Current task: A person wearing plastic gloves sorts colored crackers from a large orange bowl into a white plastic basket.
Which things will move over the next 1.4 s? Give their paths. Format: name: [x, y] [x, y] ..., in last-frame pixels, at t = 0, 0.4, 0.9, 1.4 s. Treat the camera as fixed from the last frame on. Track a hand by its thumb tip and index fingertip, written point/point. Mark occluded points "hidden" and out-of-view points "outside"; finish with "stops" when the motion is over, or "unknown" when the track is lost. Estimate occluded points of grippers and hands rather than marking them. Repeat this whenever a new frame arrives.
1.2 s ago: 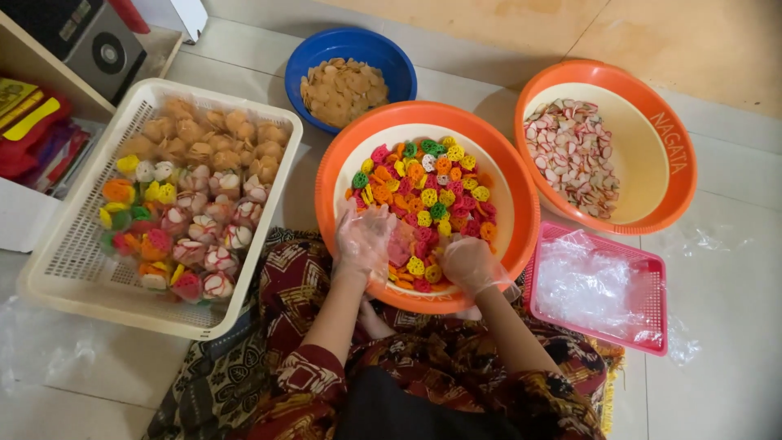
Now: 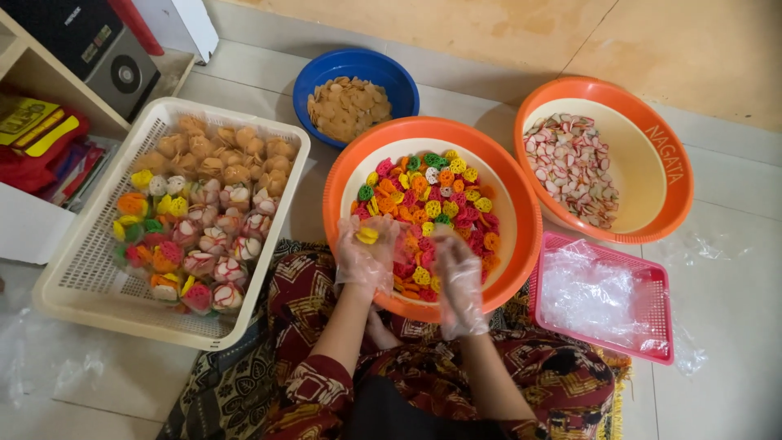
right hand: [440, 236]/[431, 234] [458, 251]/[454, 228] [424, 246]/[430, 244] [415, 265]/[418, 259]

